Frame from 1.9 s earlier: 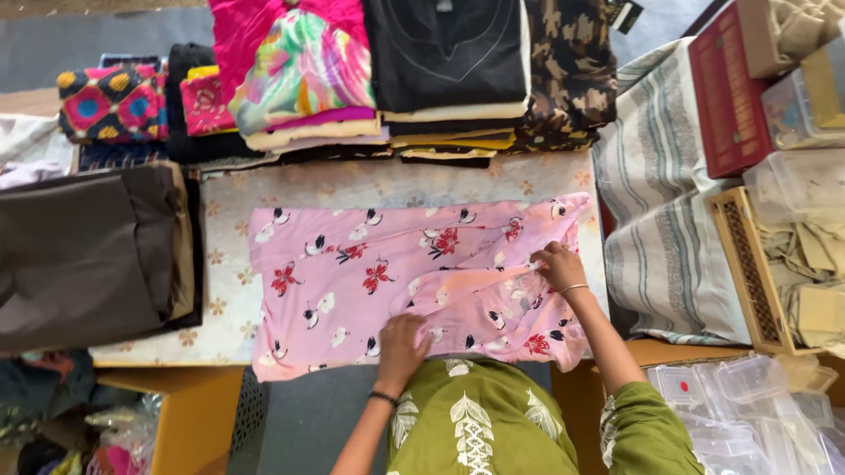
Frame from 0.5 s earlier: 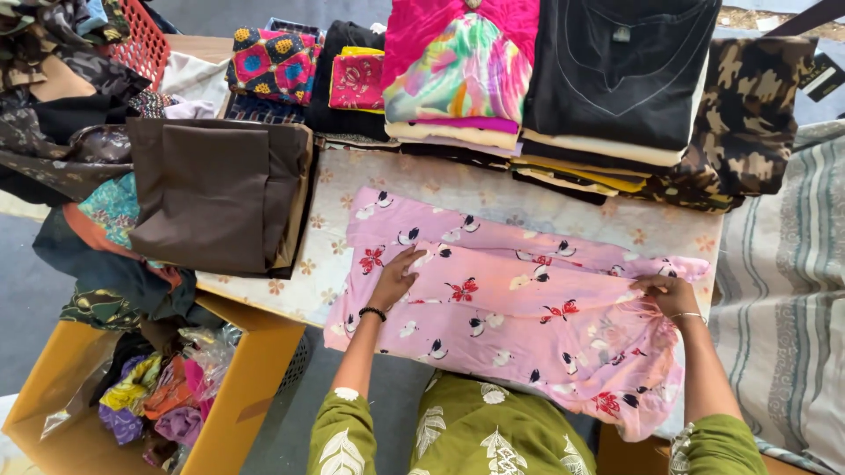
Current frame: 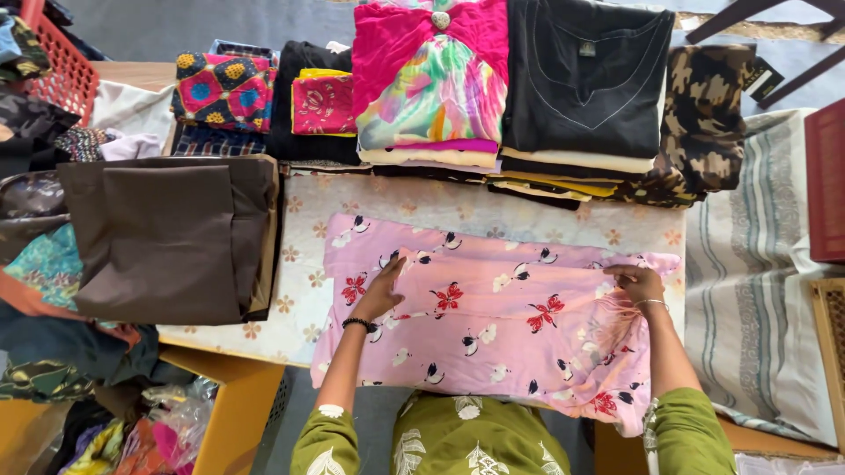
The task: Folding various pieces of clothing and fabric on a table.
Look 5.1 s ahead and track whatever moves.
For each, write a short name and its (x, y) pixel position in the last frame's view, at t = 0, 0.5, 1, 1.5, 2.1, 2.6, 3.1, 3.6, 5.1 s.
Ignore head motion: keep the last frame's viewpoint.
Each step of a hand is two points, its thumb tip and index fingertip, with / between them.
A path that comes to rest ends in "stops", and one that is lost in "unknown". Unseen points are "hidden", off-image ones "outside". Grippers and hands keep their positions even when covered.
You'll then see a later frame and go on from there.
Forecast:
pink floral top: (491, 321) (480, 312) (487, 308) (492, 287) (495, 285) (495, 286) (499, 286) (491, 286) (491, 288)
left hand: (403, 300)/(405, 257) (370, 238)/(374, 222) (367, 215)/(362, 212) (372, 188)/(368, 183) (502, 238)/(504, 226) (483, 239)/(486, 226) (427, 245)/(426, 234) (424, 238)/(422, 222) (414, 214)/(416, 211)
right hand: (617, 278)/(608, 268) (630, 259)/(630, 245) (631, 246)/(636, 240) (636, 222)/(647, 218) (537, 227)/(538, 222) (531, 237)/(530, 233) (512, 234)/(507, 230) (522, 238)/(502, 229) (625, 222)/(626, 219)

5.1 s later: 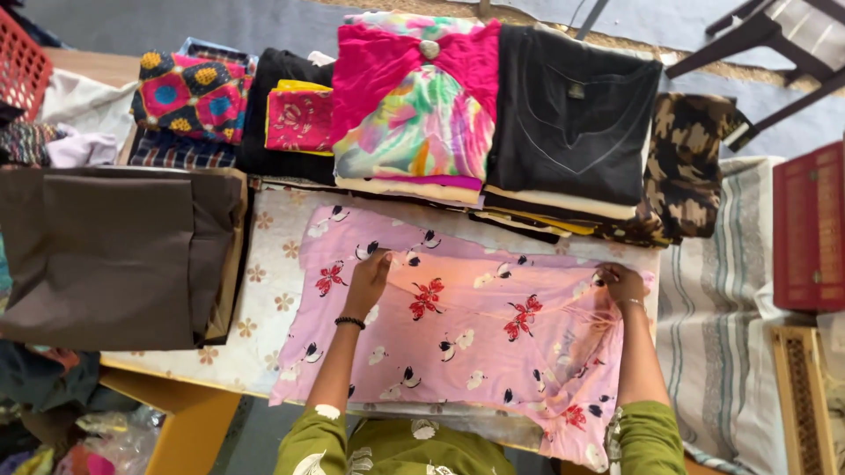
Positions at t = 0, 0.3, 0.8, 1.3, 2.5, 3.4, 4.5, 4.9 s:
pink floral top: (462, 330) (461, 315) (460, 318) (455, 309) (484, 326) (477, 312) (449, 300) (460, 291)
left hand: (390, 254)/(391, 249) (382, 243)/(383, 236) (373, 295)/(370, 292) (323, 382)/(329, 368) (320, 293)/(314, 274) (288, 334)/(278, 295) (465, 378)/(465, 374) (530, 402)/(527, 393)
right hand: (598, 269)/(599, 266) (604, 262)/(605, 261) (597, 300)/(603, 290) (545, 415)/(549, 401) (547, 362)/(540, 354) (532, 362)/(535, 359) (580, 363)/(581, 350) (603, 409)/(605, 390)

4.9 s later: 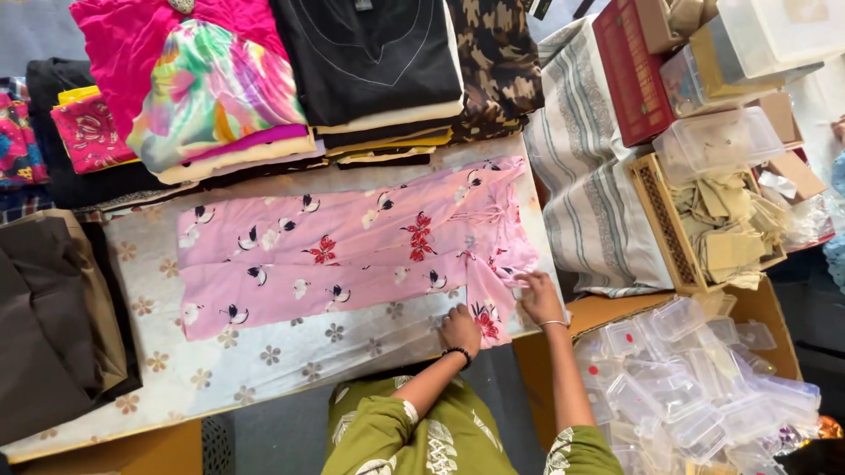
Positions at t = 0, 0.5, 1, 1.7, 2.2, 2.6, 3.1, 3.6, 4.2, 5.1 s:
pink floral top: (363, 248) (363, 254) (373, 250) (358, 252) (362, 257) (361, 259) (358, 261) (369, 256) (364, 264) (368, 266)
left hand: (468, 317)/(462, 310) (475, 293)/(498, 300) (318, 106)/(384, 101) (296, 346)/(294, 313) (273, 333)/(267, 305) (250, 342)/(248, 316) (323, 263)/(313, 244) (361, 61)/(323, 12) (255, 281)/(269, 273) (232, 280)/(233, 282)
right hand: (526, 291)/(521, 275) (530, 263)/(520, 256) (522, 268)/(521, 258) (516, 272)/(524, 261) (520, 264)/(521, 270) (527, 277)/(542, 268) (523, 275)/(531, 267) (531, 275)/(538, 266) (526, 280)/(534, 271) (519, 282)/(527, 274)

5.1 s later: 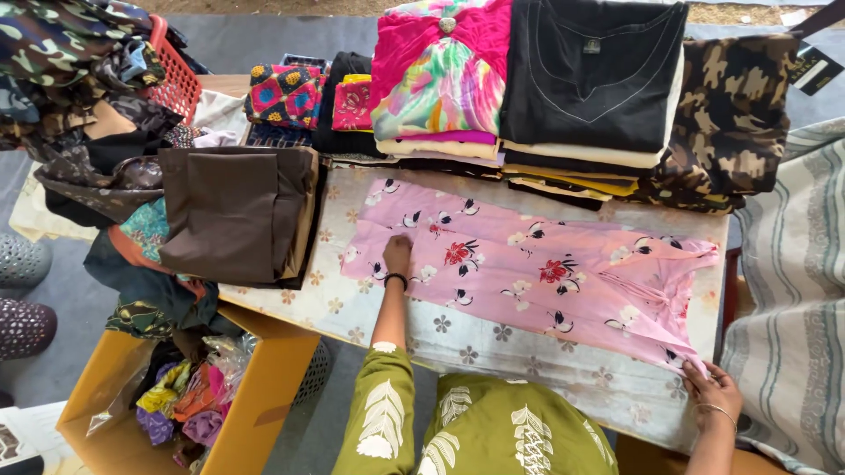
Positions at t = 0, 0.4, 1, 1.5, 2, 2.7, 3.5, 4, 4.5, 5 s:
pink floral top: (522, 270) (516, 269) (511, 264) (521, 272) (529, 275) (506, 273) (513, 258) (503, 252) (504, 256) (513, 261)
left hand: (411, 234)/(411, 236) (423, 238)/(417, 240) (423, 236)/(430, 226) (413, 240)/(407, 223) (397, 259)/(383, 241) (387, 261)/(384, 235) (388, 254)/(391, 238) (381, 233)/(384, 228) (380, 227)/(371, 213) (380, 269)/(369, 247)
right hand: (687, 363)/(702, 360) (688, 364)/(702, 359) (690, 364)/(705, 360) (685, 366)/(699, 362) (693, 369)/(706, 370) (692, 370)/(712, 371) (424, 237)/(444, 232) (479, 242)/(482, 236) (501, 256)/(498, 251) (442, 250)/(447, 237)

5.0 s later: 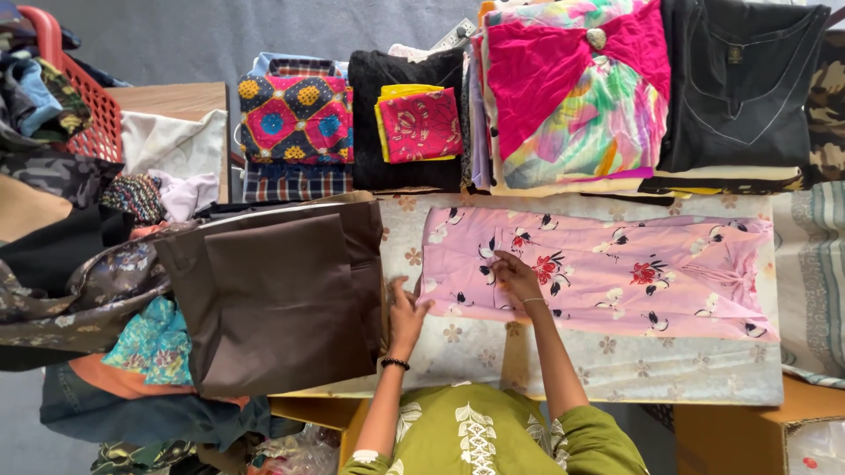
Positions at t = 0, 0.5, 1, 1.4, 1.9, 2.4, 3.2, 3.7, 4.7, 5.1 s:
pink floral top: (594, 273) (610, 262) (602, 270) (633, 270) (643, 274) (641, 267) (631, 281) (657, 281) (711, 287) (729, 276)
left hand: (434, 306)/(408, 282) (453, 303)/(474, 313) (463, 245)/(464, 239) (541, 257)/(542, 219) (587, 249)/(573, 223) (589, 326)/(573, 306) (507, 316)/(493, 299) (574, 327)/(557, 305) (691, 320)/(673, 286) (705, 285)/(673, 268)
right hand: (497, 270)/(493, 252) (478, 287)/(473, 280) (470, 306)/(466, 298) (565, 271)/(530, 257) (587, 269)/(563, 266) (588, 266)/(587, 252) (490, 293)/(482, 269) (563, 283)/(558, 248) (671, 277)/(671, 252) (761, 279)/(753, 265)

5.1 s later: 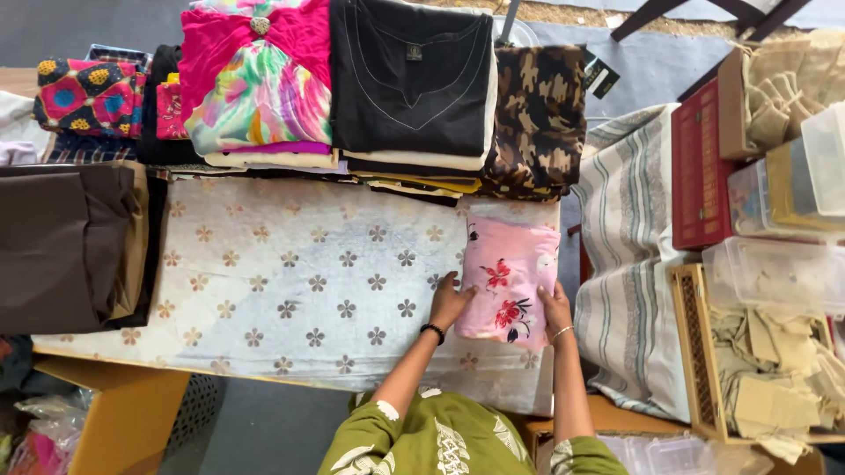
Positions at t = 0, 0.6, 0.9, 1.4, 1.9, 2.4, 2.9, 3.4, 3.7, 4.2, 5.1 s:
pink floral top: (507, 281) (525, 269) (455, 261) (431, 284) (429, 273) (414, 295) (292, 51) (307, 70) (294, 77) (290, 79) (287, 23)
left hand: (476, 287)/(454, 270) (520, 303)/(523, 255) (460, 302)/(479, 288) (386, 270)/(374, 264) (386, 271)/(359, 274) (360, 289)/(368, 273) (227, 68)/(222, 58) (309, 64)/(294, 35) stops
right hand: (538, 286)/(540, 274) (551, 270)/(520, 267) (517, 270)/(490, 266) (482, 257)/(487, 256) (472, 266)/(491, 264) (474, 276)/(462, 273) (371, 46)/(367, 50) (319, 51)/(341, 22) (317, 62)/(341, 40) (321, 161)/(319, 134) (309, 326)/(341, 275)

